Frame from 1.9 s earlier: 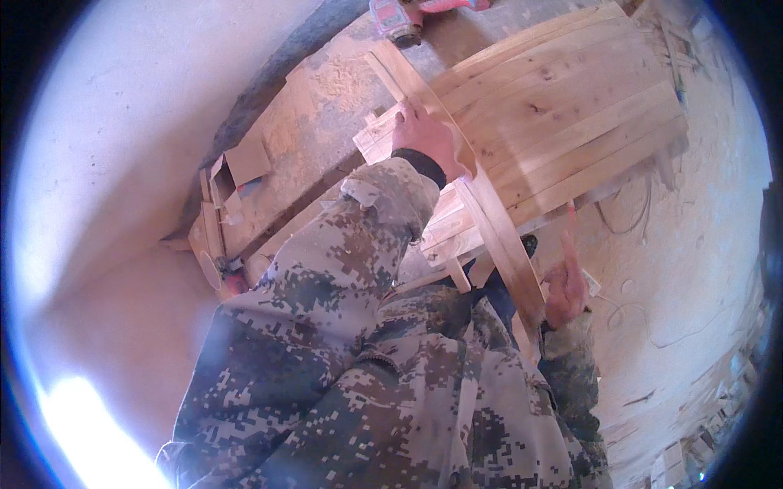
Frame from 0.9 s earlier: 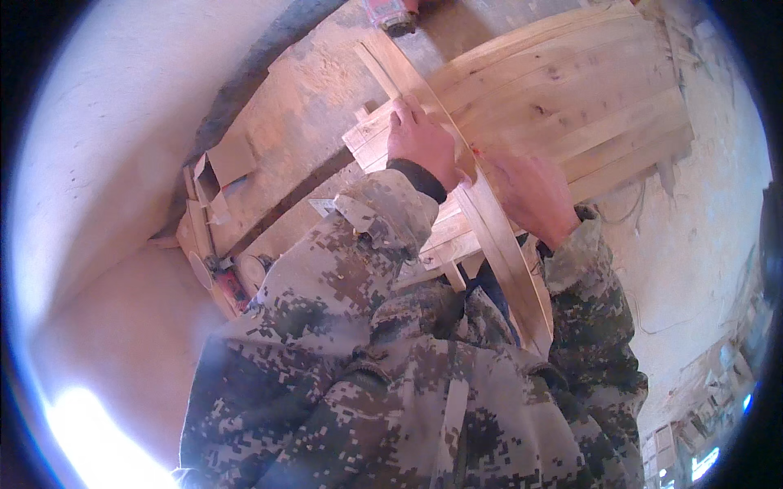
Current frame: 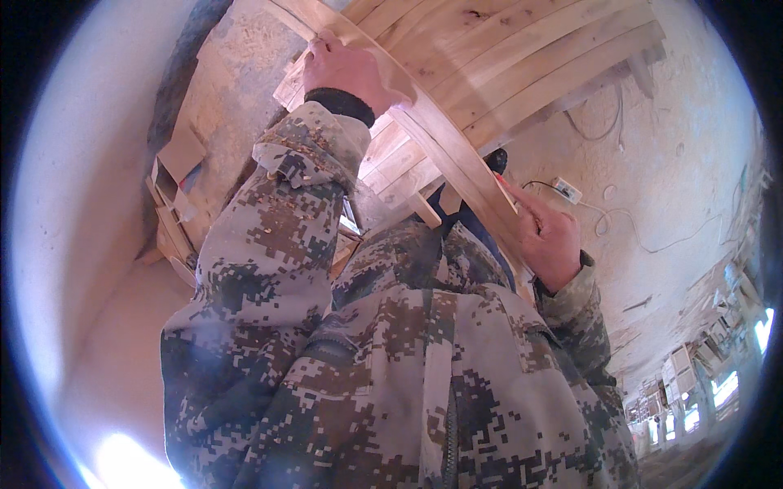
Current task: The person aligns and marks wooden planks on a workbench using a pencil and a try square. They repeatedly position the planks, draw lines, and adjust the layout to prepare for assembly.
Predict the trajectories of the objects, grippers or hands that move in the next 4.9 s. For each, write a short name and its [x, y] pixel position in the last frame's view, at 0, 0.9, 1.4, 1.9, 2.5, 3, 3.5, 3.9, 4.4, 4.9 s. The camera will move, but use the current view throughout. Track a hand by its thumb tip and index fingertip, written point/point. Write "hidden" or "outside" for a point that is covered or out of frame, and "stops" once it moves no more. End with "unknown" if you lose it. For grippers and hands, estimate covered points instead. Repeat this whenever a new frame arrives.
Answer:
long wooden straightedge board: [438, 134] [427, 125] [441, 137] [427, 121] [375, 132] [381, 107] [384, 106] [385, 105] [384, 101] [398, 118]
red pencil: [505, 186] [350, 13] [529, 198] [527, 206] [506, 222] [515, 210] stops
left hand: [401, 96]/[354, 58] [405, 104]/[367, 55] [408, 101]/[361, 59] [388, 79]/[340, 33] [261, 32]/[263, 35] [273, 20]/[275, 19] [279, 14]/[282, 16] [285, 17]/[283, 13] [287, 17]/[284, 13] [284, 11]/[290, 13]
right hand: [524, 211]/[514, 190] [360, 20]/[358, 13] [538, 221]/[532, 210] [516, 216]/[516, 220] [488, 239]/[497, 240] [497, 224]/[505, 224] stops

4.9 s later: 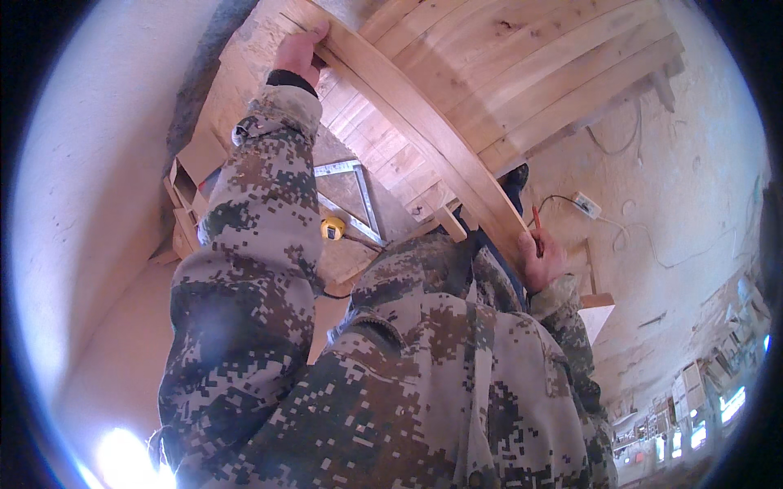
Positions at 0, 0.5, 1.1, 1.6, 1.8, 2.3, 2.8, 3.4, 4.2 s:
long wooden straightedge board: [428, 128] [428, 129] [428, 128] [430, 128] [431, 121] [423, 115] [424, 114] [445, 137] [381, 172]
red pencil: [537, 221] [535, 220] [537, 221] [554, 217] [572, 185] [396, 41] [377, 25] [557, 207] [511, 199]
left hand: [322, 22]/[326, 25] [324, 22]/[325, 23] [324, 20]/[324, 21] [326, 23]/[327, 24] [325, 20]/[326, 22] [329, 20]/[322, 17] [336, 20]/[323, 17] [323, 17]/[331, 22] [335, 147]/[347, 141]
right hand: [522, 235]/[527, 239] [520, 233]/[526, 238] [521, 234]/[527, 239] [537, 235]/[541, 230] [563, 217]/[558, 202] [420, 47]/[408, 39] [394, 34]/[383, 28] [559, 233]/[554, 226] [488, 245]/[500, 220]

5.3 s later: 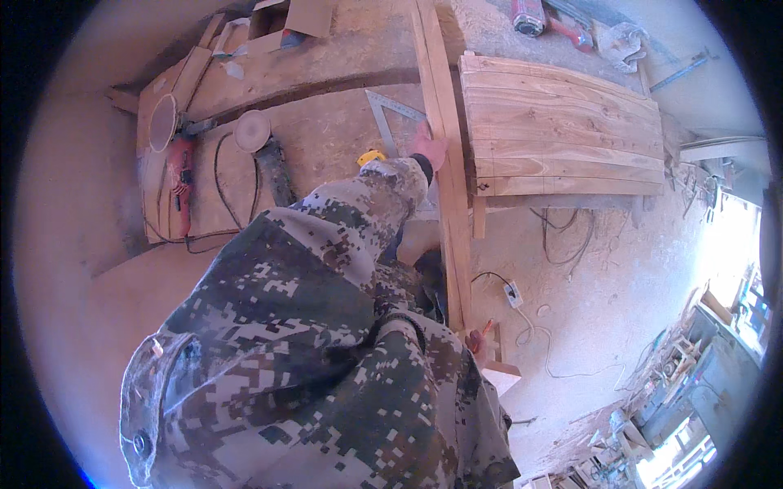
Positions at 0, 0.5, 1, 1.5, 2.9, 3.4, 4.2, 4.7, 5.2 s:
long wooden straightedge board: [449, 165] [460, 170] [459, 187] [452, 185] [450, 185] [448, 170] [450, 192] [425, 184] [423, 166]
red pencil: [486, 330] [478, 344] [487, 333] [467, 326] [465, 319] hidden hidden hidden hidden
square wooden plank: [575, 186] [575, 186] [575, 186] [575, 186] [575, 186] [575, 186] [569, 200] [577, 197] [583, 196]
left hand: [444, 141]/[425, 121] [451, 141]/[443, 121] [442, 148]/[449, 136] [439, 138]/[438, 123] [443, 143]/[431, 149] [448, 146]/[433, 148] [447, 142]/[442, 143] [425, 136]/[416, 140] [425, 144]/[413, 142]
right hand: [461, 340]/[468, 332] [462, 345]/[471, 339] [459, 334]/[474, 327] [449, 321]/[472, 313] [444, 313]/[465, 301] [528, 250]/[527, 245] [558, 201]/[553, 189] [549, 197]/[542, 190] [460, 278]/[467, 272]

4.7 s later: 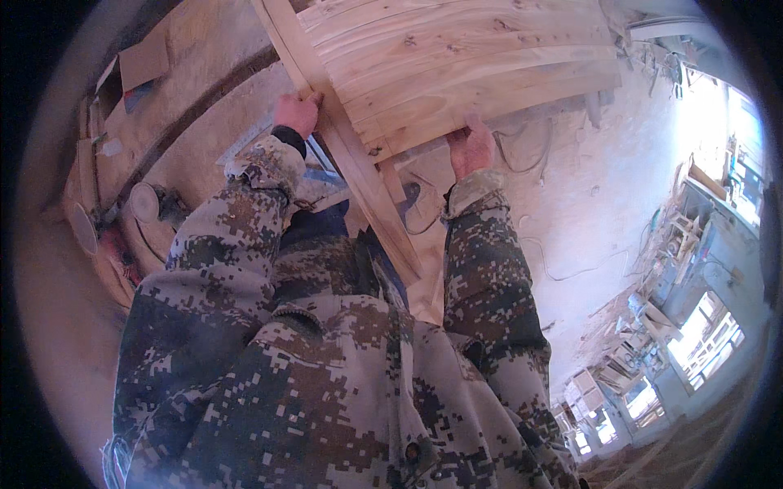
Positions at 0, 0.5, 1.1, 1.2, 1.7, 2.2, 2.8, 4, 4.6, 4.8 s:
long wooden straightedge board: [343, 137] [325, 119] [255, 112] [239, 107] [213, 120] [147, 115] stops
red pencil: hidden hidden hidden hidden hidden hidden hidden [415, 153] [421, 204] [423, 229]
left hand: [315, 95]/[311, 101] [320, 101]/[309, 104] [324, 84]/[297, 73] [317, 90]/[273, 73] [250, 123]/[217, 95] [292, 132]/[278, 102] [442, 75]/[462, 39] [390, 83]/[424, 55] [404, 107]/[441, 78] [396, 126]/[438, 96]
right hand: [472, 109]/[464, 102] [404, 223]/[412, 213] [347, 205]/[369, 186] [320, 191]/[335, 170] [405, 241]/[411, 226] [400, 262]/[406, 250] [382, 275]/[388, 268] [407, 166]/[408, 161] [402, 194]/[405, 185] [411, 236]/[410, 233]

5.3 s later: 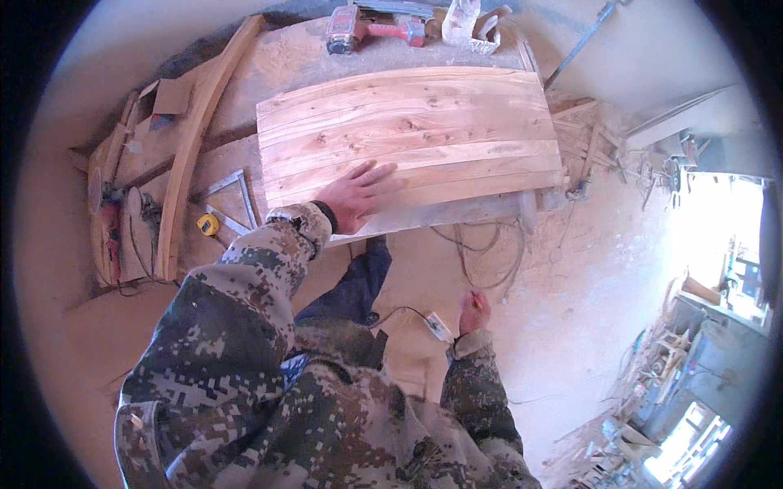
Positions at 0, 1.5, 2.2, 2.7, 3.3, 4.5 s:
red pencil: [475, 300] [558, 117] [559, 123] [566, 173] [563, 180] [590, 136]
square wooden plank: [428, 193] [428, 193] [428, 193] [435, 184] [429, 192] [413, 158]
left hand: [369, 214]/[394, 196] [324, 191]/[299, 173] [399, 192]/[383, 164] [352, 214]/[324, 201] [278, 224]/[264, 230] [280, 205]/[282, 202]
right hand: [467, 293]/[465, 290] [546, 107]/[544, 104] [541, 106]/[535, 109] [550, 167]/[549, 165] [547, 173]/[542, 169] [568, 129]/[565, 144]

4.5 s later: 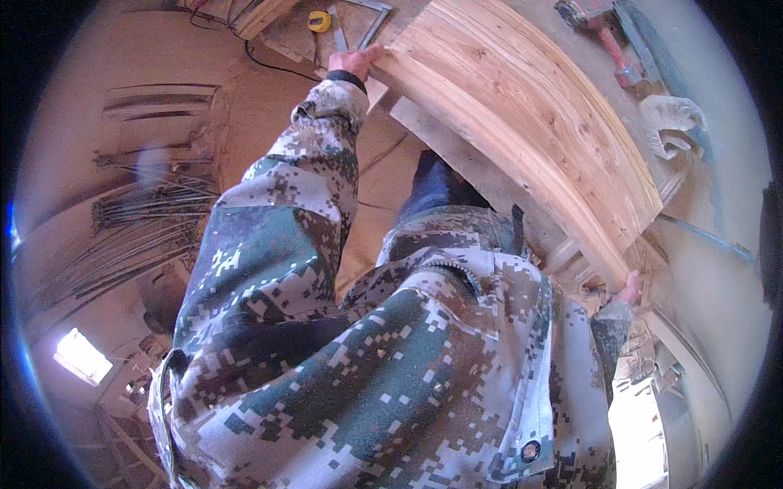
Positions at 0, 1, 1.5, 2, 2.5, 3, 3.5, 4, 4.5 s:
red pencil: [637, 293] [615, 270] [621, 270] hidden hidden hidden hidden hidden hidden
square wooden plank: [520, 153] [507, 151] [505, 152] [512, 138] [516, 132] [522, 134] [542, 101] [483, 65] [514, 127]
left hand: [374, 57]/[378, 56] [356, 44]/[366, 49] [358, 44]/[364, 52] [356, 61]/[359, 49] [367, 63]/[374, 53] [376, 59]/[381, 47] [366, 19]/outside [361, 25]/outside [378, 39]/[397, 47]
right hand: [634, 270]/[619, 271] [618, 246]/[609, 251] [615, 254]/[604, 258] [639, 276]/[632, 254] [643, 270]/[637, 253] [640, 271]/[635, 258] [644, 252]/[633, 243] [634, 235]/[622, 229] [625, 236]/[612, 231]

